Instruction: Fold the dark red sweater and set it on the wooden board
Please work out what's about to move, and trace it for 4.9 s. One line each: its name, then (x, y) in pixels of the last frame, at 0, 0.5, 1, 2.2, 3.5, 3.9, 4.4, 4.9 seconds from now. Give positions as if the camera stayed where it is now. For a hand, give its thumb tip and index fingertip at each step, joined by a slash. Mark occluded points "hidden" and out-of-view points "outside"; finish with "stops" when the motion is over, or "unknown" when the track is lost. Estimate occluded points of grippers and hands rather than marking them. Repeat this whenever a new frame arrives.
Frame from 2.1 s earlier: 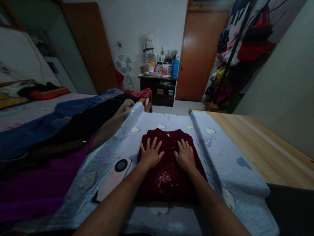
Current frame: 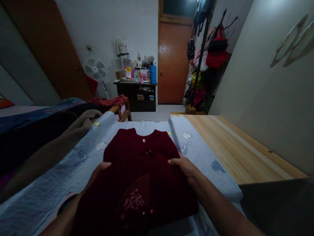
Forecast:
dark red sweater: (141, 177) (187, 133) (207, 121) (206, 123) stops
left hand: (112, 165)/(125, 160) (163, 121)/(172, 124) (191, 115)/(195, 114) (197, 127)/(187, 120) (199, 144)/(192, 133) (199, 151)/(197, 144) (180, 172)/(181, 160) (143, 209)/(147, 187)
right hand: (171, 164)/(166, 149) (207, 128)/(202, 123) (219, 117)/(216, 112) (209, 125)/(212, 123) (199, 129)/(203, 124) (200, 133)/(202, 128) (195, 147)/(195, 143) (160, 173)/(163, 161)

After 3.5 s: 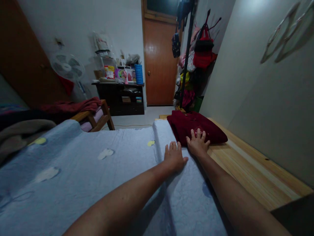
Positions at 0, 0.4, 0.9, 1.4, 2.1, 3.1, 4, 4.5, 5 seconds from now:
blue floral shirt: (10, 109) (10, 109) (10, 109) (10, 109) (10, 109) hidden hidden hidden outside
left hand: (188, 158)/(180, 143) (188, 170)/(186, 159) (160, 214)/(163, 190) outside outside unknown
right hand: (188, 137)/(192, 130) (188, 143)/(192, 135) (183, 164)/(184, 156) (130, 218)/(138, 192) (131, 217)/(138, 198) (121, 222)/(127, 203) outside/(85, 222) outside/(87, 220) unknown

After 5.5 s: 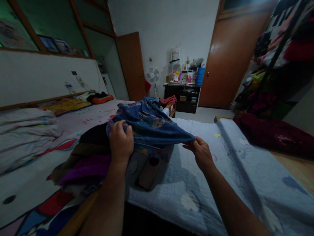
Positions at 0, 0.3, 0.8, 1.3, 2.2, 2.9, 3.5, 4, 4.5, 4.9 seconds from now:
blue floral shirt: (148, 125) (153, 127) (160, 121) (175, 136) (190, 158) (191, 164) (199, 140) (189, 144) (189, 144) (197, 150)
left hand: (129, 127)/(126, 122) (136, 136)/(131, 125) (185, 155)/(186, 141) (162, 141)/(167, 124) (222, 203)/(218, 189) (191, 158)/(195, 149) (195, 127)/(191, 122) (178, 149)/(178, 136) (182, 144)/(184, 139) (197, 139)/(193, 132)
right hand: (191, 137)/(187, 139) (195, 140)/(192, 142) (177, 158)/(174, 146) (210, 174)/(204, 170) (239, 157)/(235, 153) (225, 187)/(220, 179) (228, 135)/(228, 132) (199, 162)/(202, 151) (196, 156)/(195, 152) (216, 144)/(216, 141)

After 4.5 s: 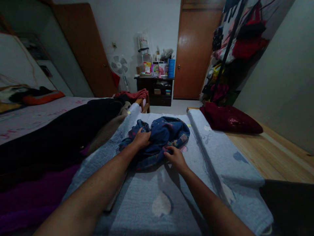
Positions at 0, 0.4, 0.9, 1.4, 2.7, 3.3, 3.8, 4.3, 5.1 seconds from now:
blue floral shirt: (158, 141) (164, 147) (166, 146) (166, 147) (167, 158) (171, 159) stops
left hand: (151, 142)/(154, 135) (164, 134)/(160, 127) (151, 158)/(158, 150) (156, 158)/(158, 152) (129, 157)/(130, 156) (148, 143)/(143, 136) unknown
right hand: (165, 152)/(165, 148) (182, 136)/(183, 133) (174, 162)/(180, 147) (182, 149)/(179, 147) (197, 150)/(195, 140) (171, 162)/(174, 150) stops

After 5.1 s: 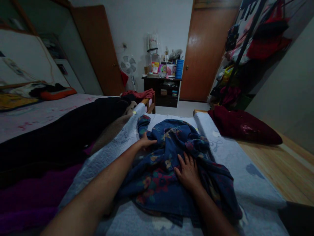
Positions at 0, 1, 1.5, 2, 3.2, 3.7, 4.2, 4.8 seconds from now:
left hand: (158, 141)/(147, 133) (160, 151)/(156, 140) (159, 157)/(158, 147) (162, 180)/(164, 160) (132, 174)/(137, 171) (159, 217)/(170, 199) unknown
right hand: (176, 167)/(179, 155) (198, 146)/(200, 138) (212, 134)/(208, 129) (219, 156)/(228, 139) (206, 188)/(210, 164) (204, 194)/(207, 166) (223, 179)/(219, 163) (200, 202)/(195, 185)

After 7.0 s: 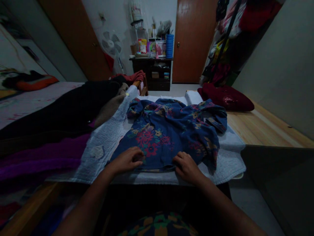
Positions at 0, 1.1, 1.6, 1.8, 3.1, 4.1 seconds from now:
left hand: (141, 164)/(143, 159) (147, 149)/(151, 144) (174, 174)/(176, 165) (173, 171)/(176, 166) (173, 168)/(175, 168) (166, 170)/(169, 169)
right hand: (177, 167)/(173, 164) (174, 168)/(170, 165) (209, 149)/(216, 139) (209, 149)/(216, 140) (193, 155)/(190, 157) (173, 164)/(169, 164)

